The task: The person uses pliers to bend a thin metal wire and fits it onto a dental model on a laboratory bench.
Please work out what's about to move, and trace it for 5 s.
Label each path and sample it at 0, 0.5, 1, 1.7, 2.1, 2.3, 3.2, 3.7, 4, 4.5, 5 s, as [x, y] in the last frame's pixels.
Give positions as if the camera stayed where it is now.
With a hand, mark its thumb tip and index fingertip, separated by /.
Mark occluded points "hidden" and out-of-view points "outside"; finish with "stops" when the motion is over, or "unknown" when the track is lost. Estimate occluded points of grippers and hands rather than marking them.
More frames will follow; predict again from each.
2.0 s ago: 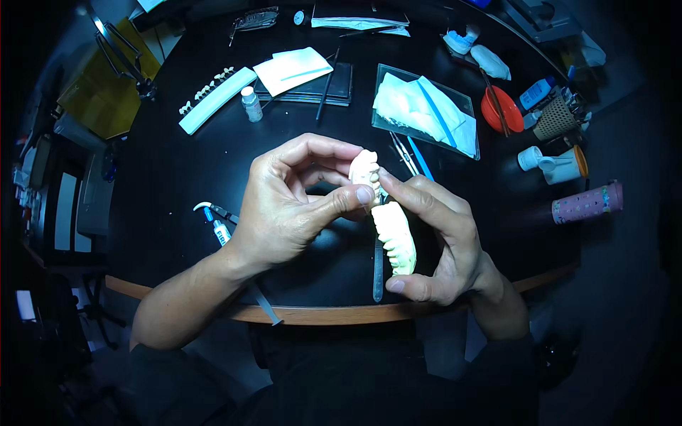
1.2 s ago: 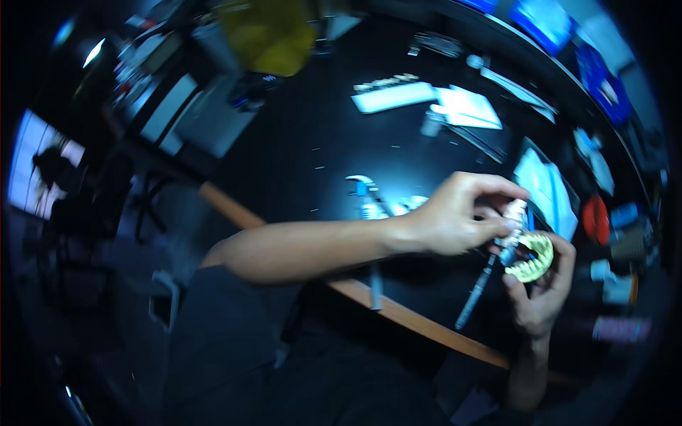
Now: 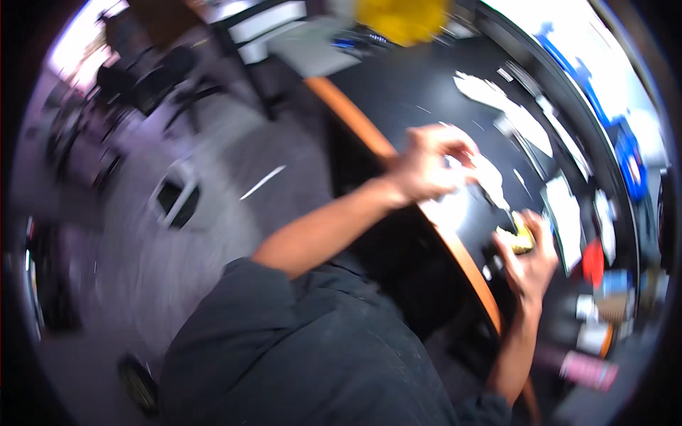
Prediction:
pale pink dental model: [465, 162] [446, 148] [418, 122] [416, 119] [411, 111] [411, 112] [410, 113] [496, 114] [551, 178] [529, 212] [529, 199]
left hand: [464, 174]/[469, 158] [443, 158]/[443, 135] [417, 127]/[412, 110] [421, 125]/[412, 109] [418, 119]/[405, 106] [419, 119]/[405, 107] [418, 120]/[404, 106] [498, 122]/[495, 98] [547, 186]/[551, 172] [525, 223]/[539, 203] [521, 209]/[531, 190]
right hand: [498, 236]/[525, 215] [481, 236]/[511, 211] [496, 193]/[509, 163] [538, 222]/[539, 203] [538, 237]/[537, 230] [536, 237]/[535, 231] [538, 243]/[538, 230] [538, 244]/[539, 240] [528, 233]/[548, 216] [521, 232]/[539, 216] [550, 236]/[557, 227]

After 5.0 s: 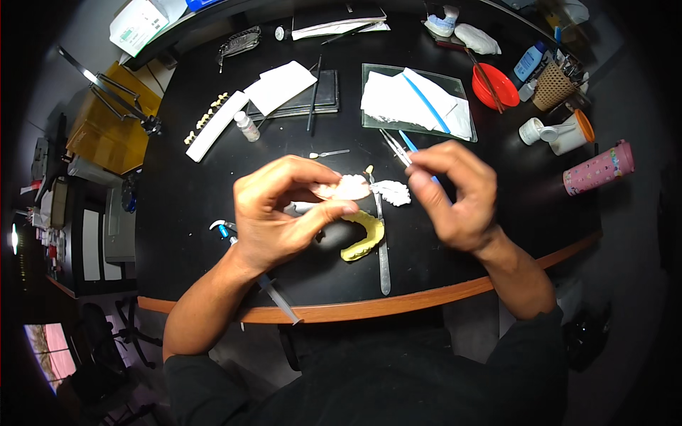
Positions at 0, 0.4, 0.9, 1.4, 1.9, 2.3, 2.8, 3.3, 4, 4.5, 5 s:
pale pink dental model: [343, 189] [283, 136] [300, 150] [310, 163] [319, 165] [316, 166] [322, 172] [318, 174] [312, 180] [320, 178] [320, 178]
larger crumpled white tissue: [305, 207] [305, 207] [305, 207] [305, 207] [305, 207] [305, 207] [305, 207] [305, 207] [305, 207] [305, 207] [296, 230]
left hand: [349, 209]/[333, 180] [293, 147]/[276, 129] [306, 158]/[295, 142] [319, 173]/[309, 157] [324, 175]/[314, 162] [326, 178]/[316, 165] [328, 183]/[319, 170] [325, 184]/[318, 173] [315, 190]/[318, 151] [286, 172]/[290, 138] [279, 240]/[275, 213]
right hand: [416, 175]/[412, 158] [428, 151]/[427, 147] [420, 165]/[421, 161] [438, 149]/[438, 141] [442, 145]/[441, 133] [440, 146]/[441, 131] [432, 151]/[430, 139] [422, 170]/[422, 162] [420, 171]/[419, 161] [422, 169]/[426, 162] [411, 164]/[420, 162]

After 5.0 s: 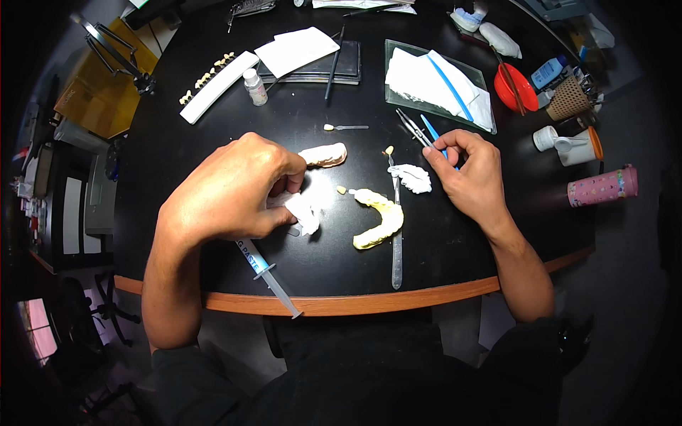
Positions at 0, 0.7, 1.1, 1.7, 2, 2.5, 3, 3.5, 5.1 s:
metal locking tweezers (pliers): [418, 134] [409, 176] [416, 216] [401, 183] [404, 178] [408, 185] [412, 176] [402, 186] [397, 189]
larger crumpled white tissue: [302, 209] [347, 160] [381, 221] [312, 151] [333, 166] [328, 142] [338, 164] [330, 173] [310, 170]
left hand: [280, 218]/[279, 187] [326, 158]/[364, 125] [343, 202]/[378, 184] [281, 136]/[295, 124] [300, 155]/[323, 142] [316, 141]/[330, 137] [315, 166]/[345, 149] [362, 167]/[355, 170] [352, 171]/[349, 167]
right hand: [430, 151]/[439, 150] [418, 197]/[431, 198] [404, 222]/[405, 211] [412, 203]/[410, 201] [414, 200]/[412, 197] [416, 204]/[420, 201] [418, 200]/[415, 199] [411, 206]/[411, 205] [412, 210]/[409, 211]

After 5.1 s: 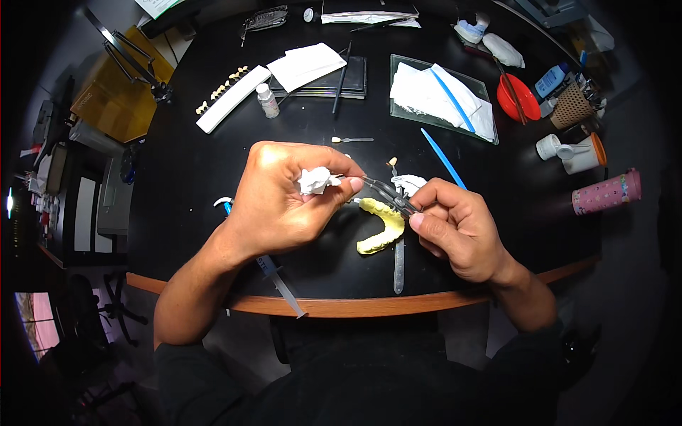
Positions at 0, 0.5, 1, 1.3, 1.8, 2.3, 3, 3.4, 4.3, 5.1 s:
larger crumpled white tissue: [315, 180] [318, 176] [324, 189] [318, 181] [310, 171] [313, 176] [308, 179] [297, 171] [320, 185] [313, 179]
left hand: [355, 182]/[353, 178] [353, 185]/[347, 184] [347, 190]/[343, 184] [361, 193]/[357, 180] [356, 177]/[347, 179] [349, 188]/[351, 178] [351, 192]/[345, 187] [340, 189]/[336, 186] [356, 203]/[355, 189] [356, 197]/[350, 186]

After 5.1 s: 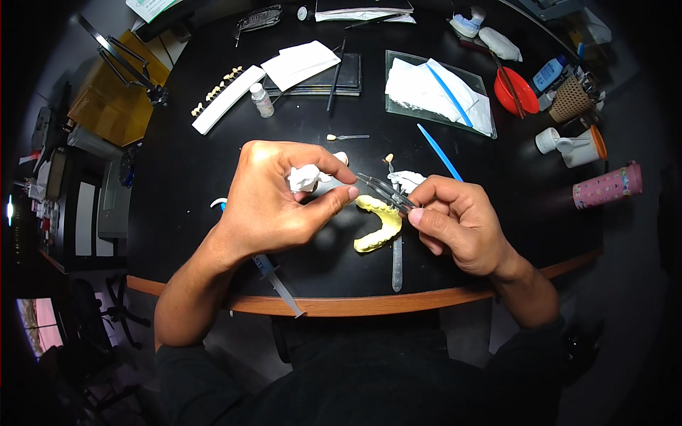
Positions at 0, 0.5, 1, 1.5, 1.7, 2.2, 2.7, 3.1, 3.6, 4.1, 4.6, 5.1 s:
metal locking tweezers (pliers): [391, 193] [395, 184] [380, 199] [381, 199] [375, 197] [374, 197] [374, 199] [375, 202] [382, 197] stops
larger crumpled white tissue: [306, 178] [311, 185] [323, 185] [318, 188] [323, 190] [324, 193] [321, 196] [320, 194] [320, 193] [326, 196] [325, 192] [322, 190]
left hand: [350, 194]/[343, 183] [351, 189]/[327, 200] [384, 223]/[367, 204] [375, 202]/[364, 198] [376, 208]/[363, 200] [375, 205]/[365, 200] [381, 213]/[364, 202] [378, 213]/[364, 204] [377, 211]/[371, 193] [389, 221]/[381, 209] [384, 215]/[375, 202] [383, 212]/[377, 198]
right hand: [412, 212]/[406, 219] [415, 205]/[409, 212] [397, 219]/[394, 221] [396, 219]/[393, 220] [394, 221]/[394, 222] stops

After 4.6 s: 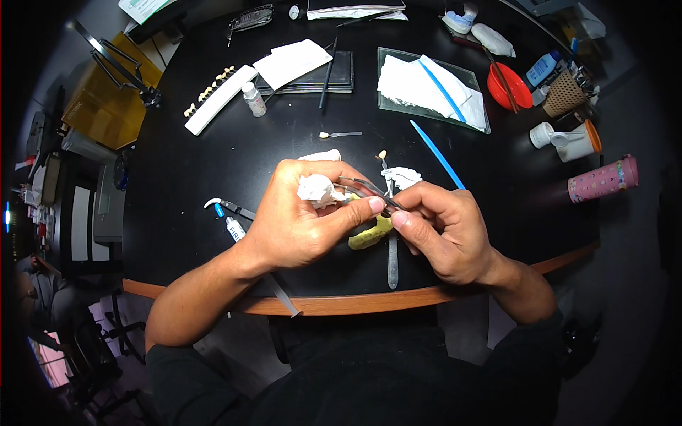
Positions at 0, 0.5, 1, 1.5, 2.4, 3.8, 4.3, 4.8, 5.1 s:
right hand: [392, 218]/[391, 221] [393, 217]/[392, 222] [392, 217]/[391, 223] [394, 213]/[390, 221] [388, 216]/[388, 217] [389, 217]/[391, 221] [388, 217]/[391, 222] [399, 202]/[391, 226] [403, 197]/[391, 226]

